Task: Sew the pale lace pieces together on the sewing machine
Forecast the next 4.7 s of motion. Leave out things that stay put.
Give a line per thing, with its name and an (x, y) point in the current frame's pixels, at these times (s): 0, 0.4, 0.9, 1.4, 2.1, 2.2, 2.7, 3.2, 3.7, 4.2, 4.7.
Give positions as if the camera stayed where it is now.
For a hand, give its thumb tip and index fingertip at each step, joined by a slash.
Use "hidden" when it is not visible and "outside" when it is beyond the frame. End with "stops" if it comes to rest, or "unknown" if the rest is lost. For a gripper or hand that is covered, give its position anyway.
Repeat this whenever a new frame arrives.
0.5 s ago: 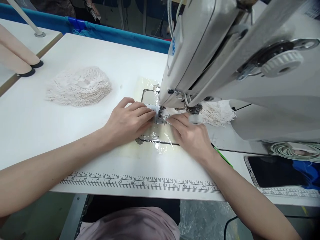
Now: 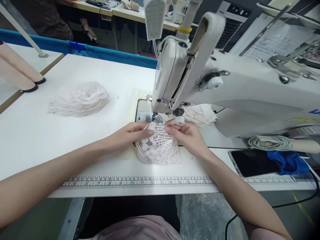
pale lace piece: (158, 143) (158, 145) (142, 163) (145, 149) (149, 153) (149, 153) (146, 155) (146, 155) (145, 156) stops
green thread snips: (206, 151) (206, 151) (206, 151) (206, 151) (202, 147) (202, 146) (170, 147) (169, 147) (168, 146) stops
left hand: (156, 133)/(161, 136) (150, 157)/(159, 139) (153, 153)/(155, 152) (147, 133)/(156, 139) (152, 143)/(160, 134) (152, 142)/(160, 135) (151, 142)/(160, 134) (152, 143)/(160, 135) (151, 142)/(159, 136) stops
right hand: (165, 128)/(165, 129) (165, 127)/(165, 130) (145, 179)/(139, 180) (140, 176)/(136, 177) (207, 156)/(200, 144) (207, 154)/(198, 141) (166, 152)/(163, 141) (165, 151)/(162, 141) (163, 151)/(161, 141) (163, 151)/(160, 140) (162, 153)/(159, 143)

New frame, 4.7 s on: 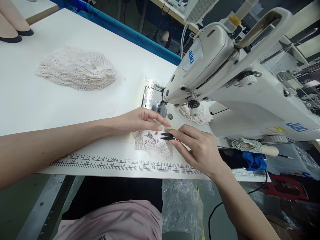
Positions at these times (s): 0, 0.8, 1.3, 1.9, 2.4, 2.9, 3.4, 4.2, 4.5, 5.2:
green thread snips: (172, 137) (170, 139) (169, 138) (181, 132) (186, 126) (222, 173) (203, 139) (203, 139) (202, 138) (204, 144)
left hand: (164, 130)/(170, 127) (164, 131)/(170, 128) (163, 131)/(169, 128) (162, 129)/(171, 121) (161, 130)/(171, 119) (161, 129)/(172, 121) (160, 126)/(171, 122) (159, 125)/(171, 123) (159, 126)/(171, 123) (160, 128)/(171, 123)
right hand: (173, 140)/(168, 131) (171, 141)/(165, 133) (171, 140)/(165, 134) (163, 132)/(162, 128) (166, 126)/(167, 128) (204, 172)/(196, 166) (197, 137)/(197, 128) (198, 137)/(198, 130) (199, 137)/(198, 130) (196, 137)/(191, 133)

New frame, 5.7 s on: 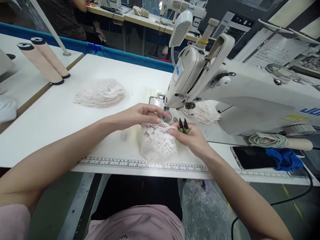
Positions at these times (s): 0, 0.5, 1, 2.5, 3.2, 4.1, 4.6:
pale lace piece: (158, 142) (167, 142) (166, 141) (172, 143) (173, 143) (172, 136) (174, 137)
green thread snips: (184, 128) (189, 129) (188, 129) (186, 131) (186, 130) (193, 129) (201, 135)
left hand: (162, 124)/(169, 118) (160, 138)/(170, 126) (160, 138)/(170, 126) (164, 138)/(173, 125) (164, 141)/(173, 122) (160, 127)/(156, 125) (158, 129)/(158, 123)
right hand: (166, 131)/(168, 133) (173, 128)/(174, 134) (172, 130)/(173, 133) (170, 131)/(171, 134) (170, 129)/(172, 133) (177, 127)/(176, 133) (186, 133)/(186, 136)

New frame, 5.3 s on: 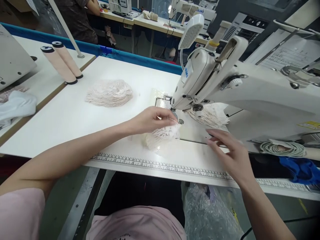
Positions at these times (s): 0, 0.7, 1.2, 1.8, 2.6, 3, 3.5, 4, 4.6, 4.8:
pale lace piece: (163, 137) (145, 137) (108, 85) (113, 89) stops
pale lace piece: hidden hidden hidden hidden hidden (207, 111) (169, 139) (173, 143) (172, 140) (171, 140)
green thread snips: (216, 139) (224, 139) stops
left hand: (176, 123)/(178, 125) (136, 134)/(137, 135) (114, 72)/(112, 77) (111, 77)/(111, 75) (126, 90)/(133, 72) (159, 117)/(164, 114) (169, 135)/(161, 135) (172, 129)/(167, 128) (164, 128)/(166, 127) (165, 128)/(168, 127)
right hand: (207, 140)/(204, 130) (154, 133)/(157, 136) (120, 79)/(122, 85) (129, 86)/(128, 85) (202, 119)/(195, 119) (211, 109)/(211, 113) (159, 160)/(160, 161) (176, 128)/(176, 130) (178, 129)/(174, 128) (178, 130)/(174, 129)

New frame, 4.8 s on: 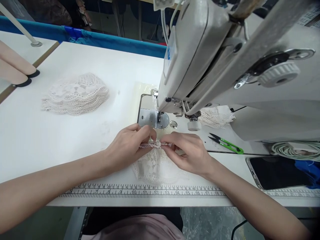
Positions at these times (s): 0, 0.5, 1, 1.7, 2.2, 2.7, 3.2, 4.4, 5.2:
pale lace piece: (157, 160) (156, 165) (154, 161) (160, 150) (162, 146) (162, 143) (163, 142) (162, 133) (163, 130)
left hand: (149, 141)/(152, 140) (154, 145)/(160, 146) (152, 143)/(152, 136) (154, 152)/(160, 142) (156, 143)/(162, 131) (157, 139)/(161, 129) (157, 139)/(161, 128) (150, 140)/(147, 144) (154, 138)/(148, 146)
right hand: (166, 145)/(161, 144) (166, 154)/(165, 162) (159, 140)/(156, 143) (174, 130)/(173, 122) (165, 134)/(164, 123) (165, 132)/(164, 120) (165, 131)/(164, 119) (171, 140)/(170, 142) (170, 139)/(162, 137)

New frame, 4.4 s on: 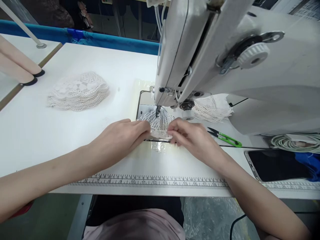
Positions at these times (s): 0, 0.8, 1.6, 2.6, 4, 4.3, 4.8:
pale lace piece: (159, 125) (161, 123) (158, 123) (160, 114) (155, 110) stops
left hand: (148, 132)/(145, 137) (152, 131)/(147, 139) (150, 135)/(160, 129) (157, 117)/(157, 124) (153, 131)/(158, 121) (151, 135)/(159, 127) (151, 133)/(159, 124)
right hand: (168, 132)/(167, 134) (167, 131)/(160, 130) (166, 133)/(161, 134) (164, 119)/(160, 120) (164, 124)/(159, 121) (162, 129)/(158, 124) (163, 129)/(159, 123)

